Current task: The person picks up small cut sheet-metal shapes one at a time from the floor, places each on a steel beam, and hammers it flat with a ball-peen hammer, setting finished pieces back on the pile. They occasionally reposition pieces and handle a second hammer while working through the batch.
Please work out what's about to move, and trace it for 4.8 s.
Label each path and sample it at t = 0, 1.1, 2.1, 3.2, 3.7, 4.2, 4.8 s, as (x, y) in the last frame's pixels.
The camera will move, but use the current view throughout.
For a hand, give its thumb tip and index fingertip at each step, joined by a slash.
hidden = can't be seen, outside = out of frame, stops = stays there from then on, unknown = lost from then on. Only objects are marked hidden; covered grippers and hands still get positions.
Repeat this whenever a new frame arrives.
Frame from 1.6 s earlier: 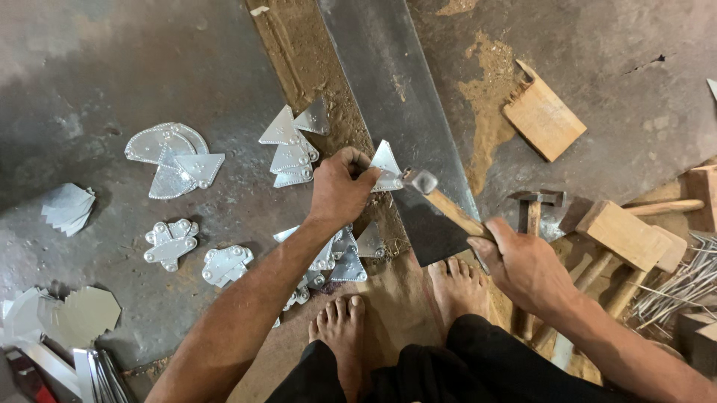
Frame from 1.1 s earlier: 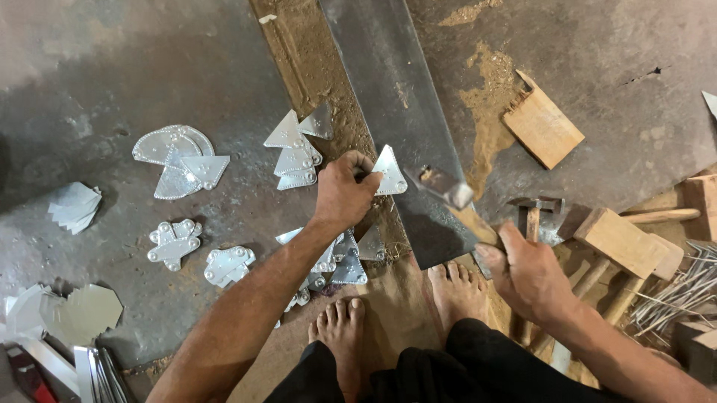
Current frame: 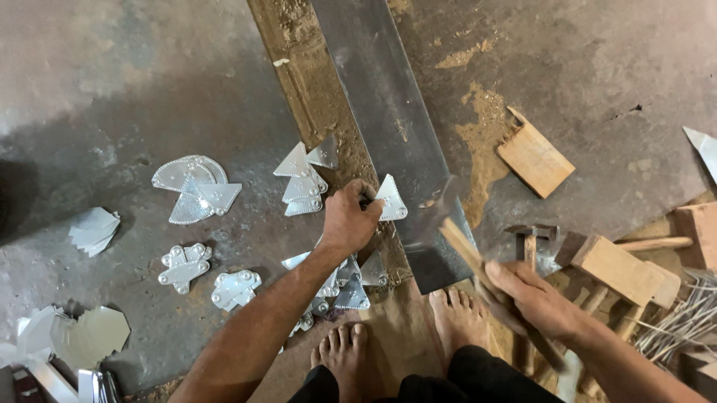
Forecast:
long wooden-handled peen hammer: (470, 255) (478, 291) (478, 291) (454, 241) (457, 247) (468, 255) (543, 263)
triangular sheet-metal piece 2: (220, 197) (220, 196) (373, 204) (390, 212) stops
left hand: (380, 200)/(372, 201) (210, 204)/(216, 178) (373, 207)/(354, 169) (389, 211)/(381, 209) stops
right hand: (486, 258)/(494, 296) (517, 257)/(504, 252) (416, 211)/(419, 208) (479, 272)/(491, 285) (478, 274)/(492, 279) (477, 273)/(493, 271) (505, 273)/(505, 277)

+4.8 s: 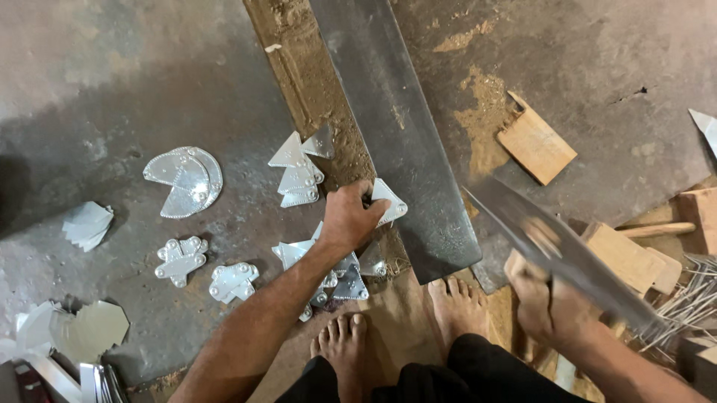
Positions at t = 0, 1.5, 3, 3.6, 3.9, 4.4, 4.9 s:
long wooden-handled peen hammer: (543, 252) (480, 293) (478, 272) (464, 237) (460, 233) (443, 223) (460, 226)
triangular sheet-metal piece 2: (388, 203) (276, 245) stops
triangular sheet-metal piece 3: (288, 153) (271, 186) (381, 201) stops
left hand: (388, 201)/(377, 198) (288, 220)/(287, 181) (380, 194)/(378, 195) stops
right hand: (504, 262)/(504, 266) (456, 230)/(452, 233) (485, 303)/(501, 300) (472, 255)/(488, 266) (468, 253)/(484, 259) (463, 252)/(482, 253) (468, 249)/(483, 256)

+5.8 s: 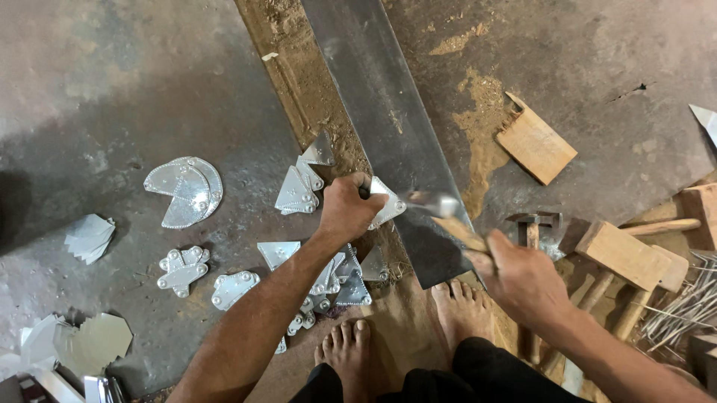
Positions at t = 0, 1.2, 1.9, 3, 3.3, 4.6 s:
long wooden-handled peen hammer: (463, 233) (478, 219) (682, 192) (448, 296) (448, 296) (432, 285)
triangular sheet-metal piece 4: (292, 194) (292, 194) (292, 194) (295, 188) (288, 182) (399, 206)
left hand: (383, 197)/(372, 203) (385, 195)/(374, 192) (317, 208)/(336, 224) (315, 202)/(278, 180) (306, 197)/(268, 169) (394, 212)/(388, 211)
right hand: (472, 253)/(489, 259) (499, 247)/(500, 244) outside (482, 254)/(475, 254) (466, 245)/(465, 251) (471, 294)/(466, 273)

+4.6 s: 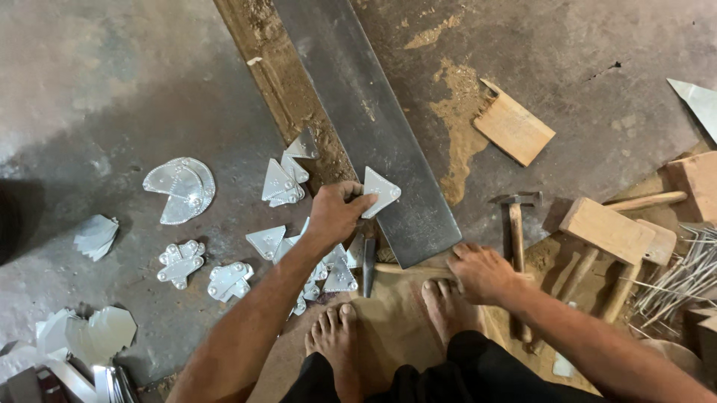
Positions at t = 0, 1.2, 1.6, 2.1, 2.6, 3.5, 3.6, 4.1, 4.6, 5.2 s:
long wooden-handled peen hammer: (420, 271) (443, 220) (440, 218) (456, 222) (459, 212) (464, 273) stops
triangular sheet-metal piece 5: (277, 181) (277, 181) (277, 181) (277, 181) (277, 181) (277, 174) (276, 173) (282, 177) (289, 181) (325, 207)
left hand: (373, 198)/(369, 197) (376, 200)/(367, 203) (377, 201)/(367, 204) (376, 203)/(369, 207) (375, 201)/(365, 201) (298, 186)/(264, 173) (293, 185)/(263, 173) (253, 192)/(232, 181) (275, 213)/(286, 185) (324, 205)/(329, 196)
right hand: (459, 278)/(453, 257) (464, 247)/(479, 242) (461, 248)/(479, 243) (464, 243)/(476, 246) (480, 239)/(488, 258) (497, 251)/(486, 237) (496, 249)/(485, 241) (492, 240)/(480, 235) (433, 209)/(439, 212) (419, 195)/(435, 193)

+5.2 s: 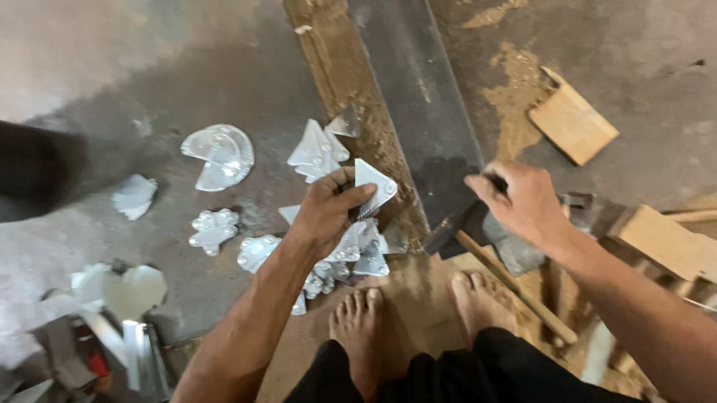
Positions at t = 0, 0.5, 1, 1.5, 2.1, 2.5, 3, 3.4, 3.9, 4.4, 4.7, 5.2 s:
long wooden-handled peen hammer: (502, 272) (497, 248) (510, 229) (485, 222) (491, 232) (580, 254) (496, 252) (508, 262) (508, 262) (508, 262) (508, 262) (505, 228)
triangular sheet-metal piece 5: (373, 187) (414, 191) (417, 189) (415, 189) (416, 186) (418, 187) hidden hidden hidden hidden hidden hidden
triangular sheet-metal piece 6: (308, 147) (308, 147) (308, 147) (308, 147) (308, 147) (308, 147) (308, 147) (306, 159) (309, 169) (385, 179) (409, 184) (414, 182)
left hand: (370, 186)/(374, 177) (415, 186)/(410, 188) (414, 185)/(405, 187) (415, 186)/(405, 188) (414, 186)/(404, 189) (418, 183)/(409, 182) (353, 234)/(364, 211) (316, 163)/(300, 139) (306, 164)/(312, 151) (379, 181)/(355, 147) (407, 180)/(405, 180) (410, 177)/(399, 178)
right hand: (468, 185)/(484, 185) (524, 276)/(546, 283) (523, 256)/(541, 255) (512, 256)/(535, 256) (515, 265)/(528, 283) (530, 250)/(535, 240) (513, 259)/(507, 279) (550, 241)/(539, 236) (512, 200)/(507, 197) (434, 186)/(443, 179) (497, 249)/(516, 240) (523, 252)/(537, 257)

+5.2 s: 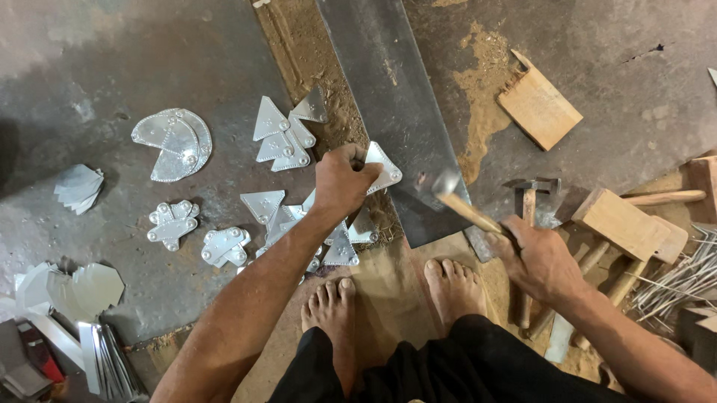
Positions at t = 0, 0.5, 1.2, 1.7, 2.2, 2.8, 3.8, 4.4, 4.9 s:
long wooden-handled peen hammer: (473, 215) (456, 205) (469, 208) (479, 252) (479, 252) (479, 252) (473, 213) (447, 205) (461, 224)
triangular sheet-metal piece 6: (382, 169) (381, 169) (356, 203) hidden hidden hidden hidden hidden hidden
triangular sheet-metal piece 7: (269, 120) (269, 120) (269, 120) (267, 113) (269, 121) (333, 170) (385, 174) stops
left hand: (378, 164)/(367, 165) (379, 165)/(370, 166) (358, 201)/(352, 185) (283, 121)/(257, 101) (281, 132)/(262, 115) (346, 173)/(331, 134) (384, 168)/(375, 175) (385, 169)/(381, 172) (385, 168)/(378, 168)
right hand: (490, 238)/(503, 243) (480, 237)/(487, 238) (476, 231)/(484, 255) (515, 236)/(502, 226) (484, 223)/(484, 238) (389, 171)/(400, 168) (488, 240)/(502, 240) (470, 235)/(487, 232) (477, 231)/(478, 261)

